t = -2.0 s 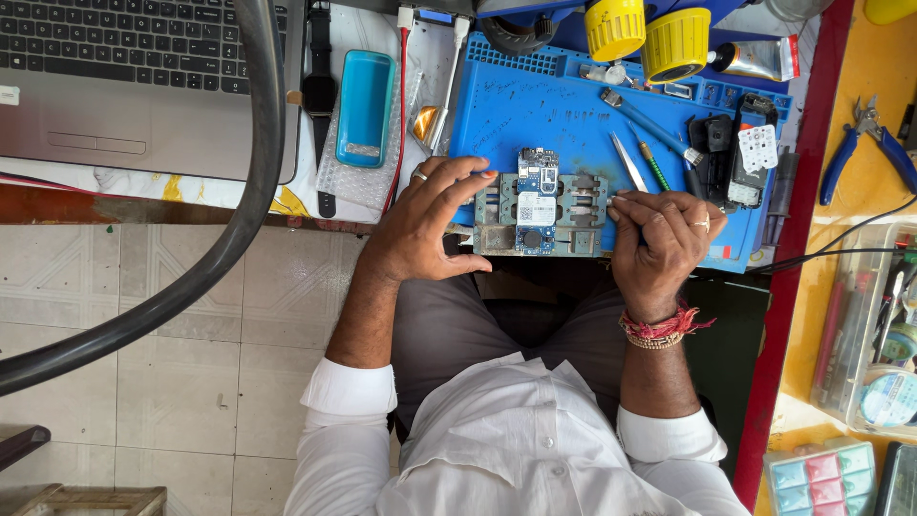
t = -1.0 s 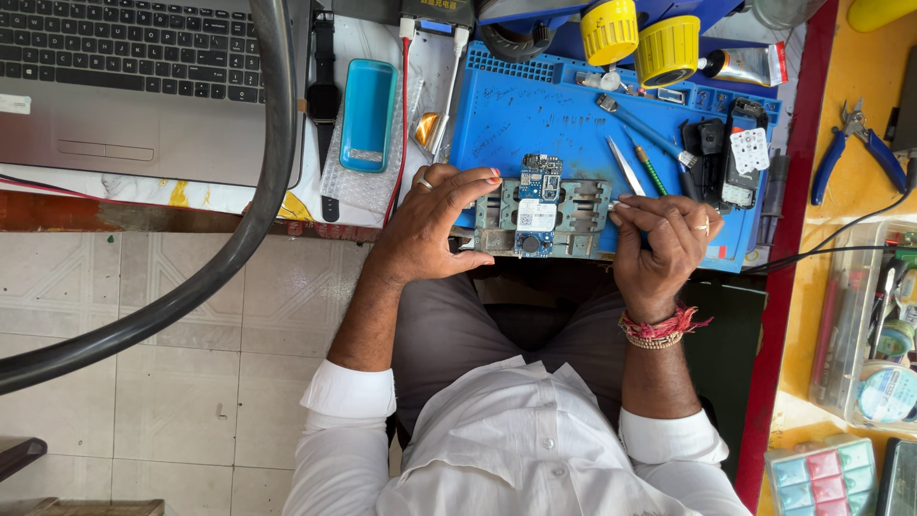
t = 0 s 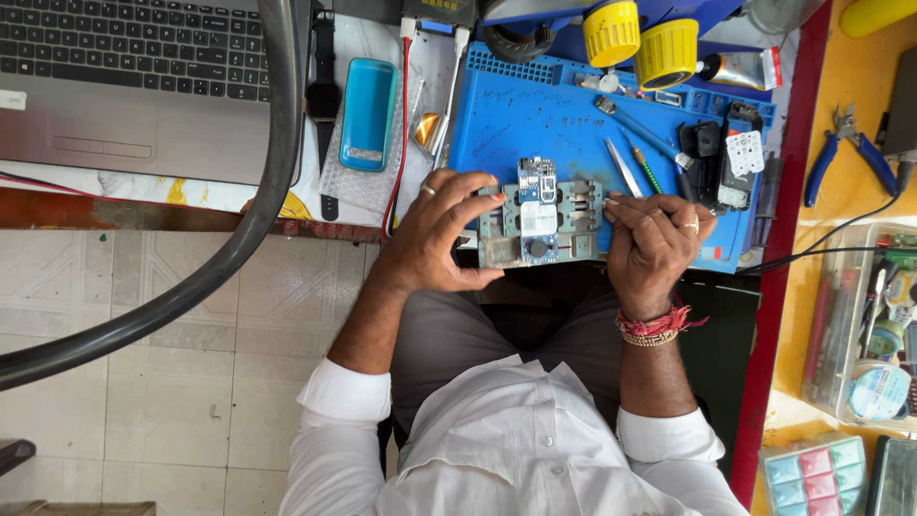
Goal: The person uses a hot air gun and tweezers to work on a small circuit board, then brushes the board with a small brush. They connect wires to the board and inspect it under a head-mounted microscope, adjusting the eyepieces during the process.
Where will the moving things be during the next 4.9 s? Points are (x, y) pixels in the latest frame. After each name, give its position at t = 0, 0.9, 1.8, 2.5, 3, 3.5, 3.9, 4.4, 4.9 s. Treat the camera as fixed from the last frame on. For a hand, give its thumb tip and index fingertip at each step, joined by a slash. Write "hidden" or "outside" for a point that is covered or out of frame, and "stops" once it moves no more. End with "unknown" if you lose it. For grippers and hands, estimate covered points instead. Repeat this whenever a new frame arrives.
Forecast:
metal PCB holder with clamped circuit board: (539, 221) (562, 238) (546, 214) stops
left hand: (500, 274)/(499, 194) (540, 305)/(528, 216) (503, 255)/(474, 161) (502, 254)/(477, 164) (502, 261)/(486, 168) (498, 258)/(494, 164) (499, 271)/(500, 172) (499, 264)/(501, 174) (499, 254)/(504, 167)
right hand: (614, 200)/(611, 209) (621, 203)/(615, 210) (621, 201)/(619, 208) (623, 199)/(619, 207) (626, 199)/(622, 210) (629, 200)/(622, 212) (625, 201)/(621, 213) (625, 204)/(622, 214) (674, 229)/(681, 236)

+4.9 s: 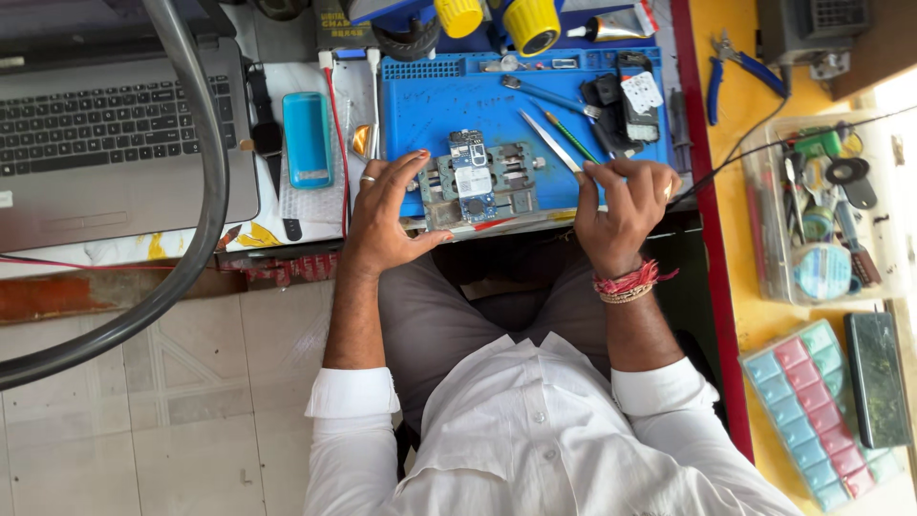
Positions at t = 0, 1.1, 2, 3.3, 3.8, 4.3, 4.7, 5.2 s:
thin green-handled brush: (569, 136) (598, 158) (635, 240) (590, 164) (486, 89) (461, 84) stops
left hand: (449, 237)/(425, 156) (503, 334)/(497, 306) (502, 340)/(499, 308) (503, 328)/(494, 304) (508, 327)/(500, 305) stops
right hand: (582, 169)/(586, 171) (613, 183)/(622, 180) (648, 266)/(656, 266) (580, 149)/(578, 154) (452, 92)/(454, 83) (434, 88)/(432, 75) stops

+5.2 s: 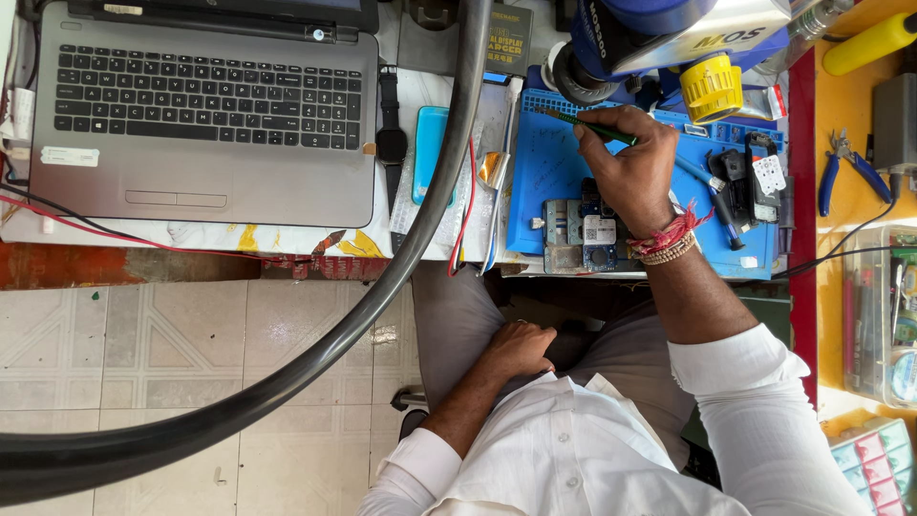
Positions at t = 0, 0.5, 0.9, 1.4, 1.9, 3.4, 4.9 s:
thin green-handled brush: (590, 126) (590, 126) (641, 141) (692, 229) (686, 212) (674, 208) (668, 206)
right hand: (580, 129)/(581, 117) (578, 129)/(579, 118) (627, 138)/(629, 132) (678, 223)/(681, 215) (667, 206)/(664, 201) (660, 206)/(664, 200) (658, 204)/(661, 198)

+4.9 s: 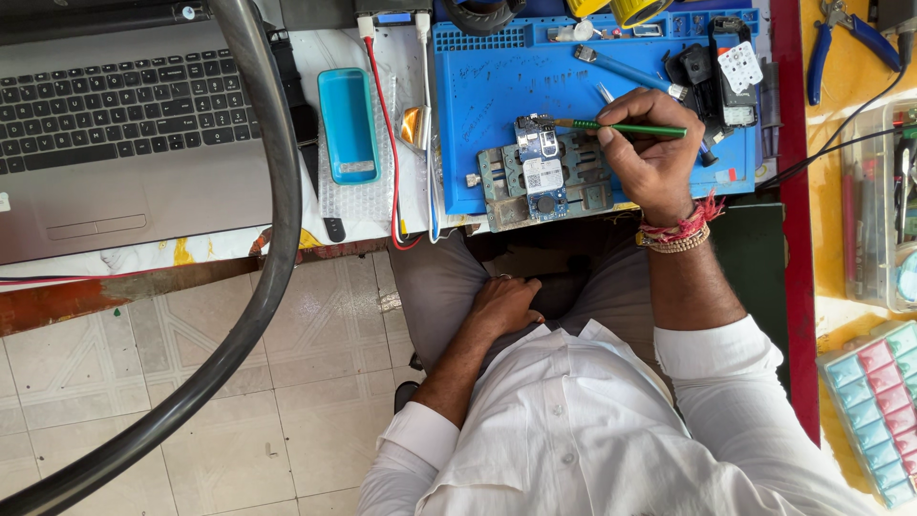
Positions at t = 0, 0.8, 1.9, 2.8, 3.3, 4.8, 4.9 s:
metal PCB holder with clamped circuit board: (545, 179) (545, 179) (545, 179) (545, 179) (545, 179) (522, 188) (505, 172)
thin green-handled brush: (619, 128) (627, 127) (658, 127) (608, 159) (597, 154) (601, 260) (618, 245)
left hand: (542, 322)/(533, 292) (541, 322)/(533, 292) (544, 321)/(538, 298) (496, 239)/(465, 219) (494, 223)/(483, 215) (535, 239)/(538, 228) (516, 234)/(523, 224)
right hand: (607, 128)/(610, 119) (614, 125)/(616, 119) (647, 122)/(652, 116) (626, 171)/(612, 144) (616, 167)/(605, 138) (562, 273)/(605, 187) (581, 256)/(623, 179)

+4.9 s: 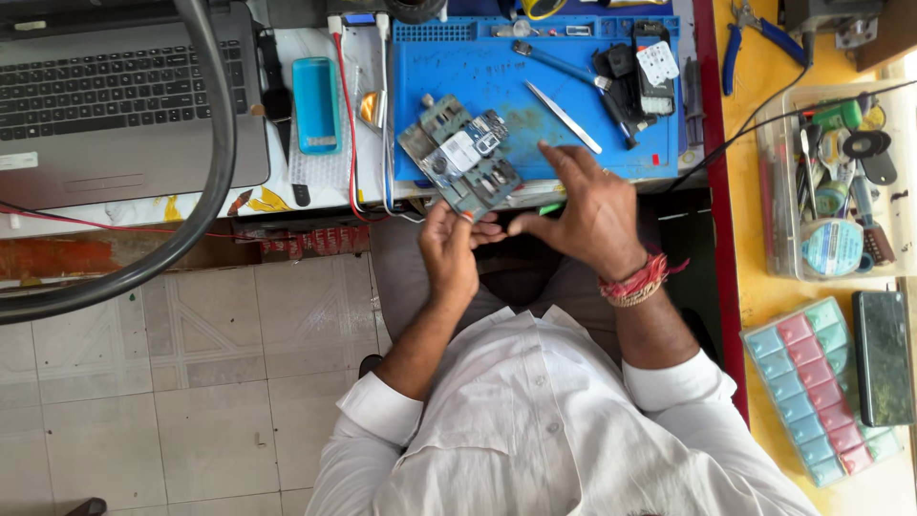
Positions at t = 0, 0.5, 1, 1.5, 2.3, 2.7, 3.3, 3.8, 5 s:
metal PCB holder with clamped circuit board: (458, 158) (477, 144) (454, 121) (463, 117) (475, 131) (478, 123) (476, 121) (477, 119) (483, 100)
thin green-handled brush: (549, 209) (575, 148) (646, 161) (650, 175) (526, 209) (545, 202) (519, 206) (535, 198) (562, 201)
left hand: (470, 213)/(477, 205) (422, 169)/(438, 169) (405, 122)/(396, 107) (452, 176)/(408, 102) (453, 182)/(434, 118) (458, 165)/(435, 118) (458, 158)/(435, 116) (458, 150)/(436, 115) (452, 122)/(434, 107)
right hand: (520, 223)/(545, 148) (582, 134)/(593, 139) (639, 110)/(629, 135) (616, 133)/(601, 138) (499, 183)/(502, 172) (513, 158)/(515, 151) (497, 160)/(491, 151) (510, 151)/(512, 133) (535, 153)/(542, 145)

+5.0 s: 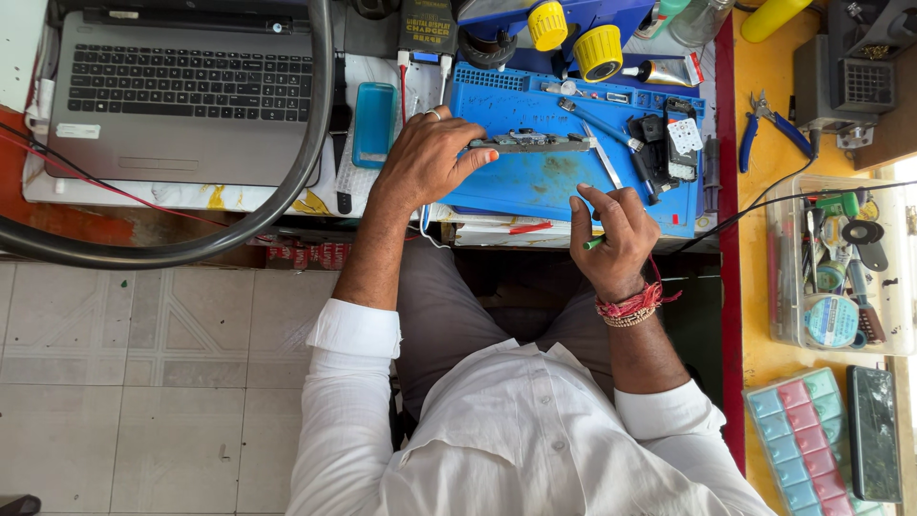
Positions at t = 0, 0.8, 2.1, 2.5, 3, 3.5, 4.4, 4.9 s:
metal PCB holder with clamped circuit board: (530, 140) (529, 139) (531, 145) (531, 145) (531, 147) (528, 156) (525, 163) (525, 166)
thin green-handled brush: (593, 242) (577, 209) (593, 208) (593, 208) (603, 208) (647, 270) (641, 279) (675, 278)
left hand: (496, 156)/(479, 140) (494, 153)/(478, 144) (496, 162)/(479, 145) (496, 161)/(479, 146) (495, 163)/(480, 147) (497, 180)/(484, 144) (497, 187)/(480, 150) (495, 196)/(479, 152)
right hand: (573, 196)/(583, 188) (567, 171)/(563, 153) (571, 186)/(582, 192) (571, 186)/(581, 192) (581, 183)/(594, 189) (638, 247)/(647, 246) (635, 270)/(638, 267) (669, 261)/(670, 264)

